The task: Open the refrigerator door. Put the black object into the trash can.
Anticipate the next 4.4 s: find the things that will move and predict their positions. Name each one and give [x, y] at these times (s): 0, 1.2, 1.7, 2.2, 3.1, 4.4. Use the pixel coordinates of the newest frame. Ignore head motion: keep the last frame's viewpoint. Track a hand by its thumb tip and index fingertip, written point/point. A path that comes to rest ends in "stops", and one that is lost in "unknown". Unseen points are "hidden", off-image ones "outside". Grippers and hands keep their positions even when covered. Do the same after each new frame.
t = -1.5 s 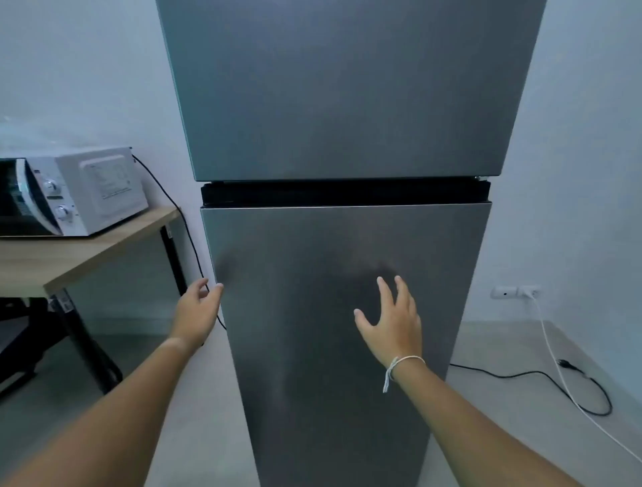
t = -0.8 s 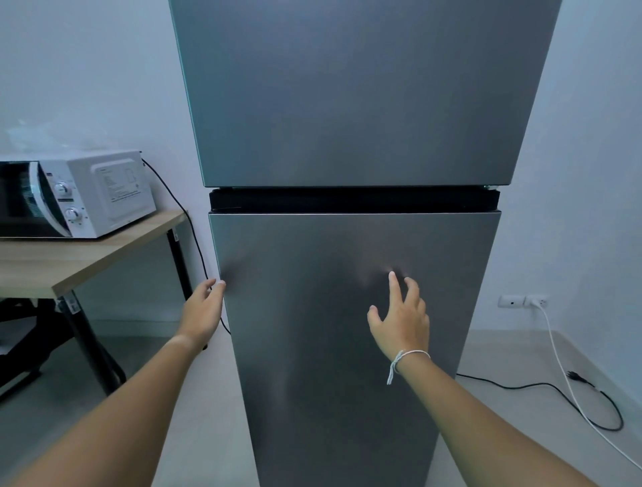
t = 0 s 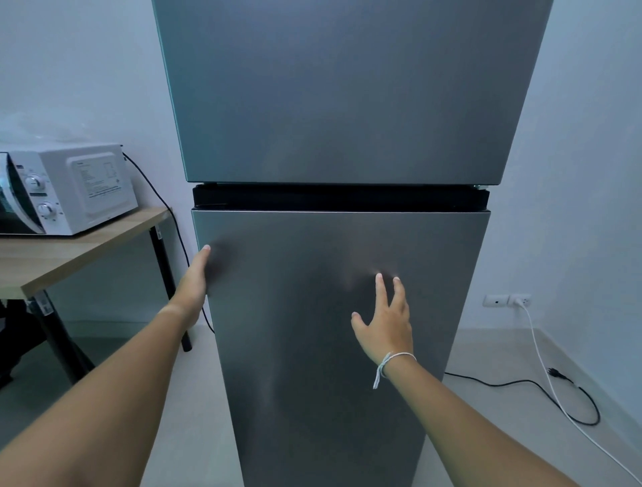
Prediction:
gray lower refrigerator door: [336, 341] [332, 356] [332, 403] [365, 447] outside outside
left hand: [209, 247]/[223, 247] [202, 264]/[225, 266] [194, 351]/[202, 340] outside outside outside
right hand: [357, 310]/[382, 271] [349, 325]/[387, 277] [320, 351]/[380, 307] [352, 430]/[403, 361] outside outside

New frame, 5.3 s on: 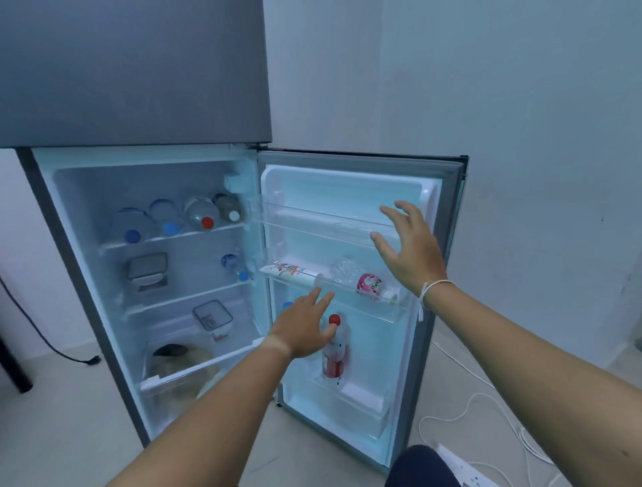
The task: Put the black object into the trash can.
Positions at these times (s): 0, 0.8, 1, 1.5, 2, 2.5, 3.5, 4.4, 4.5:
black oblong object: [171, 350] [171, 350] [171, 350] [171, 350] [171, 350] [171, 350] [180, 357] [69, 463] [49, 486]
left hand: [336, 322]/[334, 287] [220, 349]/[212, 319] [207, 363]/[199, 336] [185, 377]/[176, 362] [163, 366]/[154, 357] [165, 351]/[159, 346] [169, 358]/[167, 361] [29, 484]/[47, 476] outside
right hand: [374, 231]/[382, 206] [259, 305]/[264, 281] [245, 325]/[249, 300] [216, 365]/[221, 346] [184, 363]/[189, 348] [184, 350]/[187, 342] [191, 355]/[192, 353] [99, 450]/[95, 447] [81, 468]/[76, 464]

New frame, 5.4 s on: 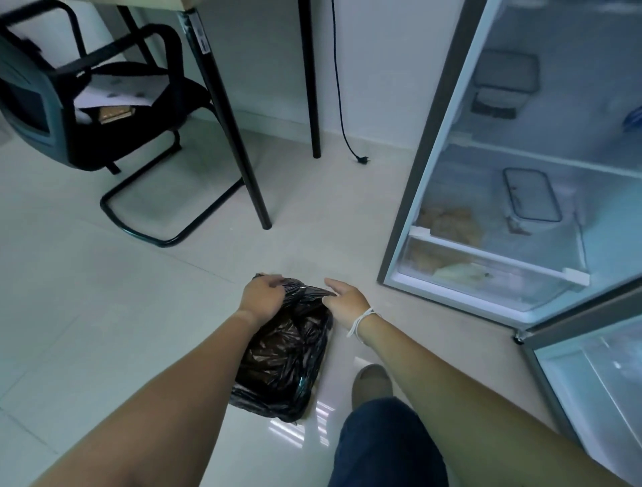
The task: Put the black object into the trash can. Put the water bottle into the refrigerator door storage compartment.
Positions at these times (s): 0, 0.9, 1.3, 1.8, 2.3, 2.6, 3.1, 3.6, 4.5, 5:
water bottle with light blue cap and blue label: [635, 122] [635, 122] [635, 122] [635, 122] [635, 122] [635, 122] outside [631, 125] outside outside
left hand: [280, 291]/[282, 281] [516, 282]/[513, 263] [634, 283]/[616, 258] [597, 226]/[587, 201] [539, 162]/[537, 131] [508, 153]/[505, 124] [495, 165]/[494, 126] [494, 168]/[496, 126] [565, 170]/[568, 142] outside
right hand: [326, 300]/[324, 281] [633, 322]/[621, 291] outside outside [625, 153]/outside [621, 140]/outside [625, 146]/outside [611, 142]/outside outside outside

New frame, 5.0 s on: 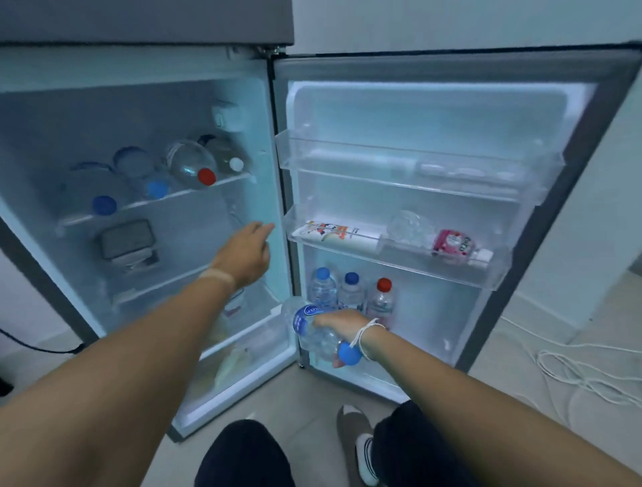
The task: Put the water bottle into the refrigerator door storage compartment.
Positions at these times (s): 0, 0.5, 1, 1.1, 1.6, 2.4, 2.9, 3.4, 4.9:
water bottle with light blue cap and blue label: [317, 329] [408, 358] [422, 344] [418, 344] [412, 340] [409, 327] stops
clear bottle with pink label and white cap: [439, 239] [439, 239] [439, 239] [439, 239] [439, 239] [439, 239] [439, 239] [428, 243] [445, 352]
left hand: [262, 244]/[270, 224] [341, 253]/[345, 224] [358, 224]/[351, 234] [357, 223]/[348, 239] [358, 222]/[352, 235] [358, 222]/[356, 232] stops
right hand: [309, 327]/[317, 332] [401, 351]/[417, 351] [416, 324]/[434, 333] [413, 325]/[429, 335] [410, 316]/[419, 326] [415, 305]/[419, 302] [420, 245]/[414, 254] [427, 246]/[446, 243] [442, 355]/[438, 329]

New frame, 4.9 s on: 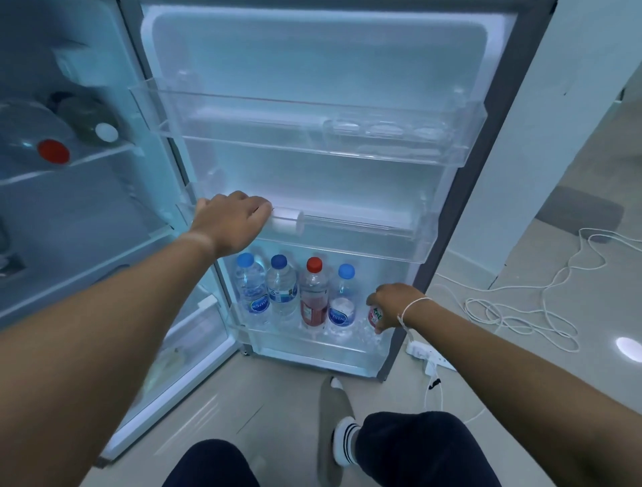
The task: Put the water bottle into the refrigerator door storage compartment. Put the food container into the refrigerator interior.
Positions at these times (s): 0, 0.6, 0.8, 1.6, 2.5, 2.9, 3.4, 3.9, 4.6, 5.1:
clear bottle with pink label and white cap: [379, 321] [367, 314] [366, 314] hidden [341, 312] hidden hidden hidden hidden hidden
clear rectangular food container with red label: [115, 282] [115, 282] [115, 282] [115, 282] [115, 282] [115, 282] [115, 282] [116, 288] [84, 301] [51, 268]
left hand: [264, 199]/[272, 205] [266, 201]/[276, 203] [267, 201]/[276, 204] [256, 206]/[256, 201] [114, 302]/[107, 295] [108, 311]/[113, 315] [122, 299]/[104, 307] [128, 299]/[112, 310] [105, 322]/[97, 316] [68, 292]/[54, 283]
right hand: [374, 330]/[370, 303] [366, 305]/[364, 296] [368, 304]/[365, 291] [344, 310]/[338, 294] [177, 322]/[179, 309] [157, 303]/[164, 294] [144, 281]/[161, 270] [142, 298]/[159, 290] [120, 318]/[139, 309] [95, 288]/[109, 277]

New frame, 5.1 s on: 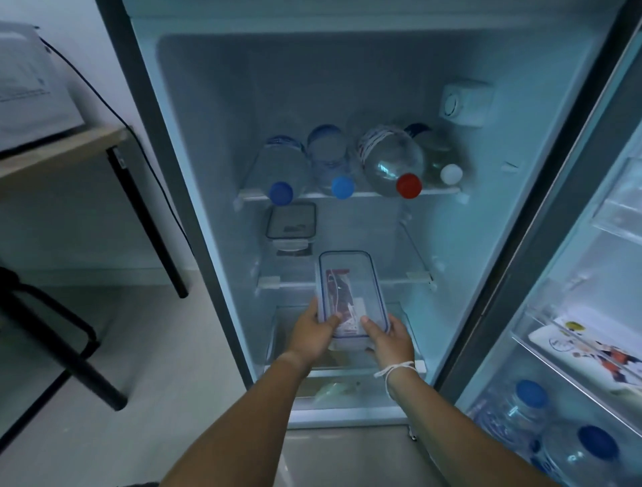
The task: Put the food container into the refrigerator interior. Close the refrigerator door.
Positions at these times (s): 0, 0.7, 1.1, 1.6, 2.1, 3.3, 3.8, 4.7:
clear rectangular food container with red label: [351, 295] [350, 249] [345, 234] [343, 225] stops
left hand: [342, 313]/[335, 294] [331, 250]/[320, 233] [306, 256]/[304, 229] [308, 261]/[305, 229] [307, 260]/[305, 228] [329, 300]/[331, 247] [513, 442]/[495, 284] unknown
right hand: [359, 318]/[370, 310] [359, 258]/[373, 268] [354, 241]/[370, 251] [349, 228]/[365, 240] [347, 224]/[363, 237] [403, 251]/[405, 257] outside unknown

